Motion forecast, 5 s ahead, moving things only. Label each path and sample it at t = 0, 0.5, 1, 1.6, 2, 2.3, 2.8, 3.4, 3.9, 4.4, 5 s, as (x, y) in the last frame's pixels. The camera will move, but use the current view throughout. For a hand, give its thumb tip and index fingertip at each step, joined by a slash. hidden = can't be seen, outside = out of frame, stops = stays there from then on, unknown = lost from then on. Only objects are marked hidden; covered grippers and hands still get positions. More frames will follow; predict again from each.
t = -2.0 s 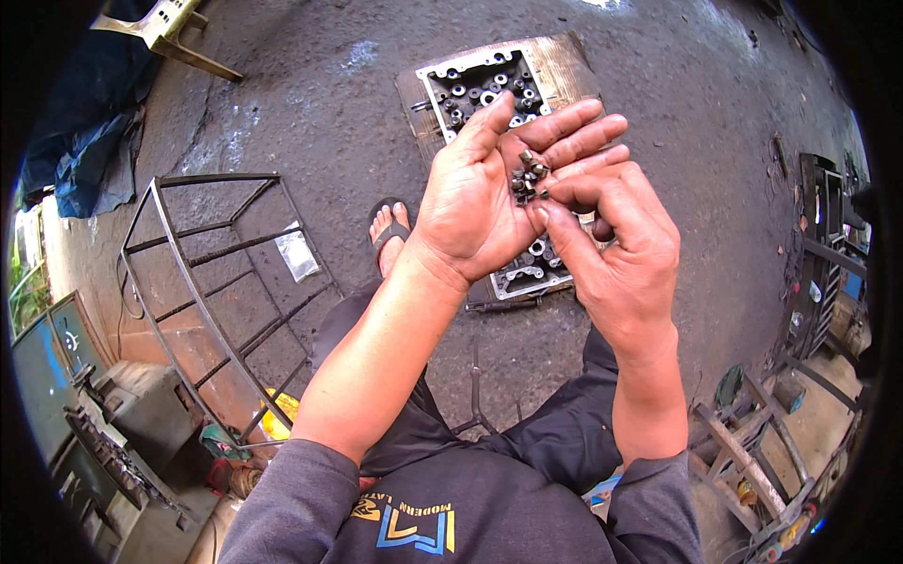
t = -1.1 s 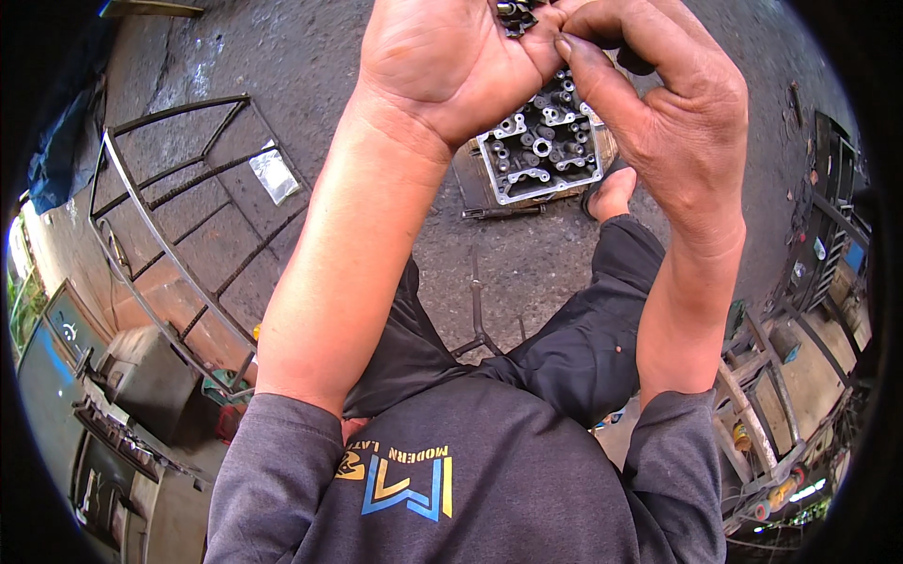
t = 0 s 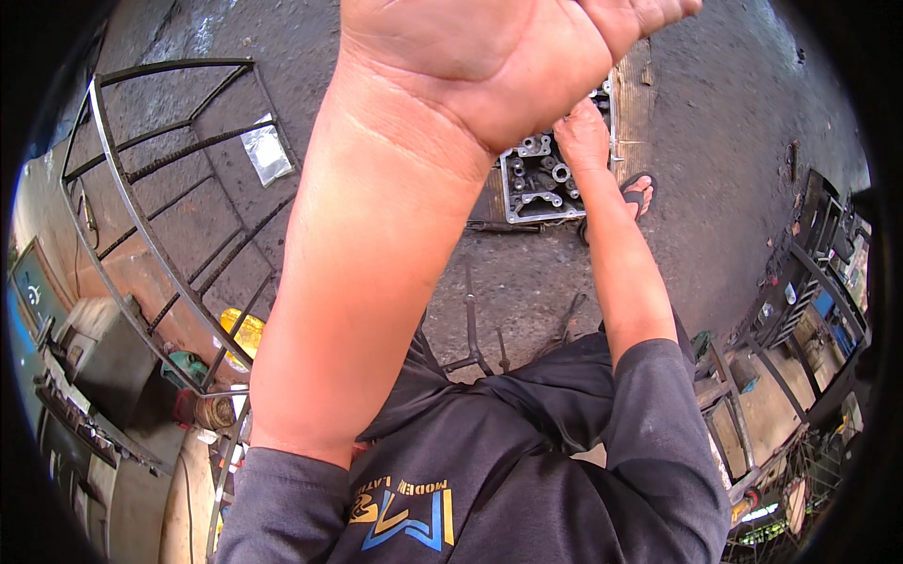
handful of small metal valve keepers: (594, 10) outside outside (605, 42) (657, 114) (663, 108) (666, 128) (660, 113) (527, 3) outside outside
small metal valve keeper: hidden hidden hidden hidden hidden hidden hidden (700, 131) (641, 59) (565, 81) hidden
left hand: outside outside outside outside outside/(732, 69) outside/(741, 59) outside/(741, 81) outside/(736, 73) outside unknown
right hand: (555, 107)/(560, 109) (548, 105)/(555, 105) (547, 108)/(554, 104) (726, 124)/(731, 103) (689, 136)/(715, 110) (707, 159)/(733, 140) (704, 147)/(724, 123) (711, 142)/(724, 129) (646, 57)/(642, 55) (564, 80)/(568, 81) (565, 77)/(568, 79)

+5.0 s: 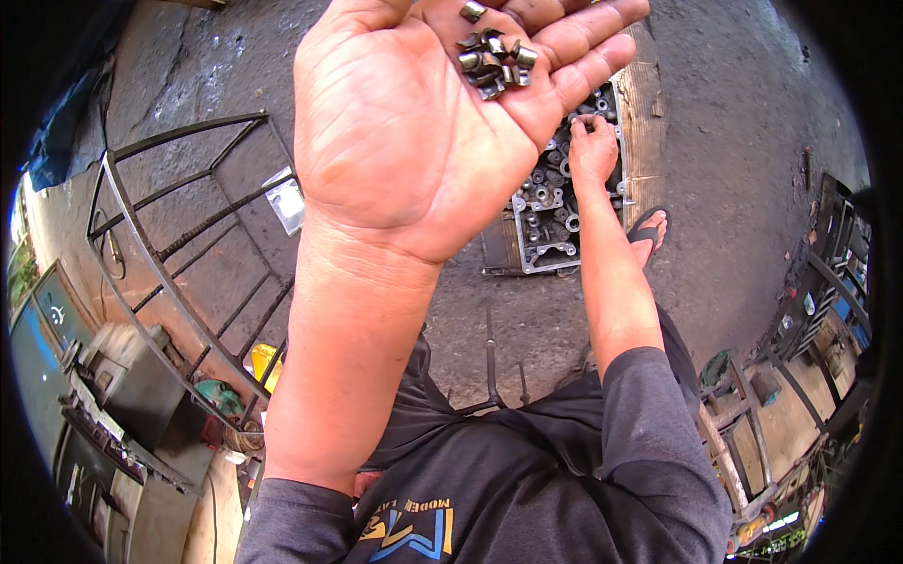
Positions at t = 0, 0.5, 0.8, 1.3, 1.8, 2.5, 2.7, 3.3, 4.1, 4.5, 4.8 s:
handful of small metal valve keepers: (494, 61) (595, 116) (659, 176) (672, 191) (667, 185) (666, 179) (669, 182) (668, 172) (649, 149) (600, 85) (523, 38)
small metal valve keeper: hidden hidden hidden hidden hidden (699, 209) (698, 224) (673, 217) (654, 224) (752, 142) (590, 122)
left hand: outside outside/(686, 27) (636, 11)/(735, 103) (658, 47)/(749, 129) (653, 38)/(743, 117) (666, 26)/(740, 105) (667, 34)/(740, 109) (656, 27)/(741, 101) (613, 5)/(725, 72) outside outside
right hand: (575, 119)/(578, 121) (744, 162)/(735, 138) (713, 225)/(729, 211) (699, 228)/(721, 209) (704, 225)/(722, 212) (710, 232)/(729, 216) (695, 236)/(716, 223) (691, 251)/(712, 238) (651, 237)/(674, 227) (741, 154)/(744, 149) (593, 126)/(596, 124)

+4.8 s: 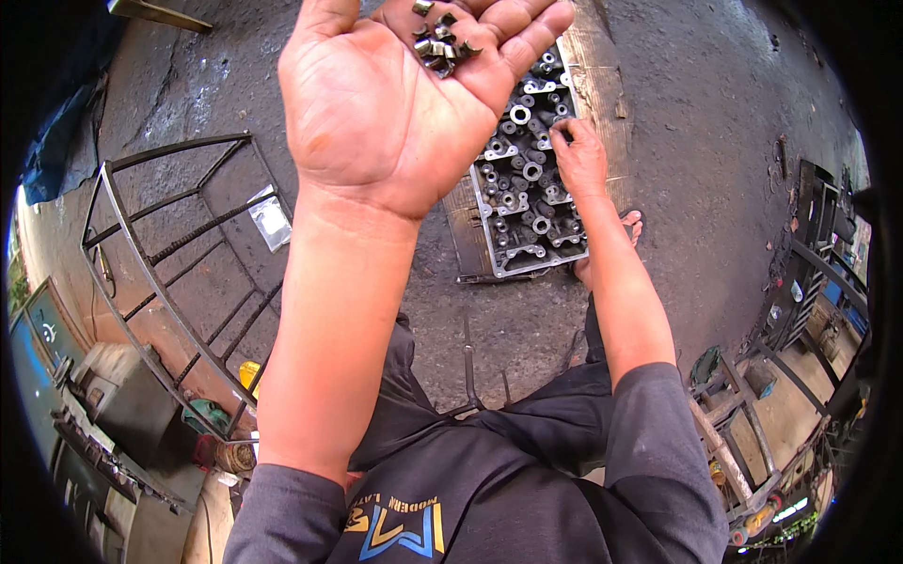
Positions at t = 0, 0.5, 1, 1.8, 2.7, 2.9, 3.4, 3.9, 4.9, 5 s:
handful of small metal valve keepers: (442, 45) (450, 59) (458, 61) (470, 61) (584, 169) (581, 155) (590, 159) (509, 76) hidden hidden
small metal valve keeper: hidden hidden hidden hidden hidden hidden (660, 184) (662, 138) hidden hidden
left hand: outside outside outside outside (511, 12)/(669, 84) (527, 11)/(659, 82) (541, 11)/(670, 82) outside unknown
right hand: (554, 130)/(557, 128) (539, 127)/(540, 126) (538, 127)/(540, 126) (532, 130)/(542, 122) (651, 182)/(660, 159) (623, 198)/(636, 172) (646, 202)/(666, 178) (662, 152)/(661, 141) (522, 125)/(527, 124) (522, 124)/(526, 122)

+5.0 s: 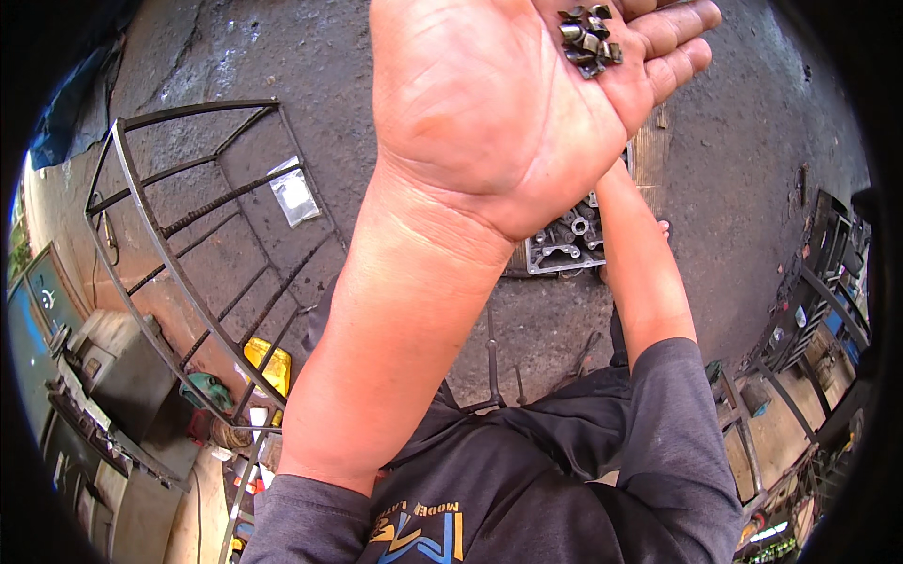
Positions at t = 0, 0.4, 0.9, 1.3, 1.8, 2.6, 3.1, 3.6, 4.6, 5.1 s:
handful of small metal valve keepers: hidden hidden hidden hidden (684, 166) (695, 211) (686, 173) (689, 182) (675, 144) (682, 158)
small metal valve keeper: hidden hidden hidden hidden hidden hidden (710, 207) (710, 210) (648, 181) (671, 216)
right hand: (568, 122)/(572, 120) (562, 124)/(576, 121) (556, 129)/(571, 130) (595, 127)/(613, 125) (737, 220)/(757, 206) (724, 221)/(742, 214) (716, 233)/(740, 220) (707, 225)/(724, 219) (689, 257)/(720, 236) (670, 234)/(682, 219)

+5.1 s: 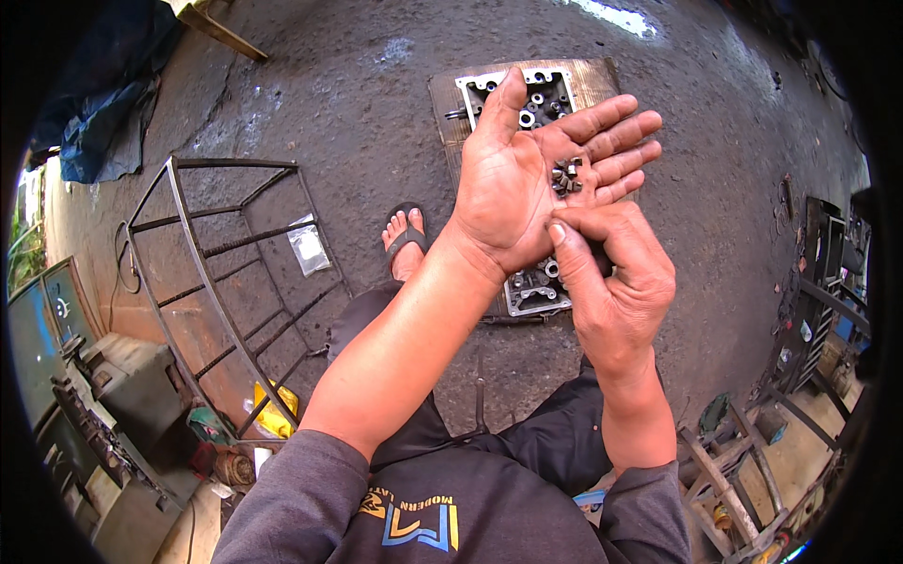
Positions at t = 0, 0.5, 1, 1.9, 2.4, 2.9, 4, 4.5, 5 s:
handful of small metal valve keepers: (566, 176) (566, 180) (451, 96) hidden hidden hidden hidden hidden (570, 207)
small metal valve keeper: (553, 217) (549, 231) (577, 177) hidden hidden hidden hidden hidden hidden
left hand: (500, 68)/(630, 104) (511, 73)/(626, 111) (373, 26)/(505, 8) unknown
right hand: (559, 232)/(560, 217) (560, 235)/(559, 216) (579, 184)/(580, 179) (535, 182)/(537, 182) (532, 188)/(543, 185) (534, 191)/(540, 186) (529, 182)/(544, 184) (560, 173)/(574, 187) (633, 223)/(638, 203)

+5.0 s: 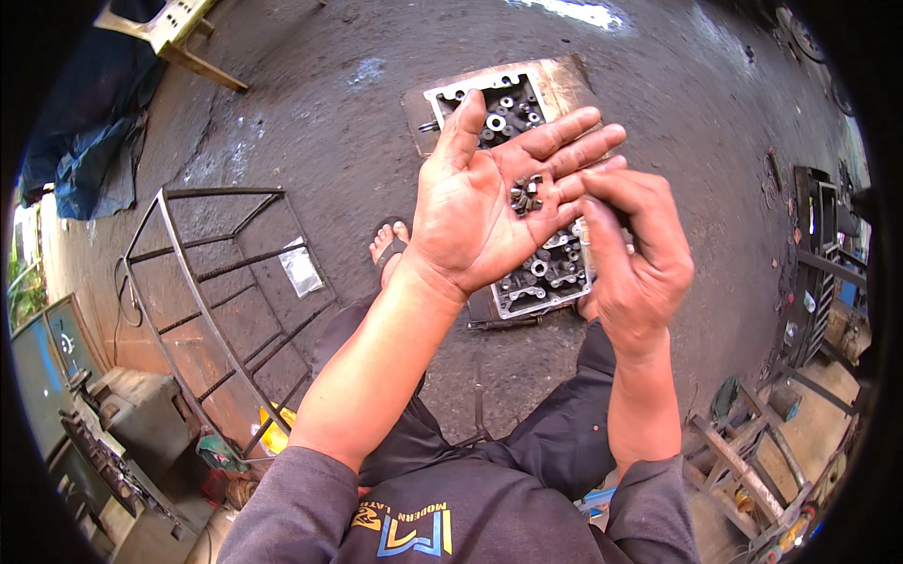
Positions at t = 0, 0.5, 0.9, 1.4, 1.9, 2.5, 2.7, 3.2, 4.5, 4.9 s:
handful of small metal valve keepers: (526, 196) (543, 203) (530, 202) (524, 195) (410, 122) (376, 125) (375, 126) (394, 130) (407, 137) (392, 129)
small metal valve keeper: hidden hidden hidden (541, 189) (571, 143) hidden hidden hidden hidden hidden
small metal valve keeper: hidden hidden hidden hidden hidden hidden hidden hidden (417, 111) (458, 52)
left hand: (457, 87)/(587, 117) (493, 95)/(604, 133) (488, 94)/(595, 130) (468, 95)/(588, 120) (336, 58)/(451, 29) (282, 80)/(399, 30) (279, 83)/(397, 31) (298, 68)/(419, 19) (321, 71)/(448, 35) (306, 63)/(431, 25)
right hand: (592, 203)/(591, 181) (569, 204)/(567, 179) (557, 203)/(551, 180) (556, 192)/(556, 178) (571, 148)/(571, 144) (530, 155)/(535, 156) (527, 155)/(535, 154) (537, 133)/(545, 130) (432, 116)/(419, 101) (486, 59)/(476, 44)

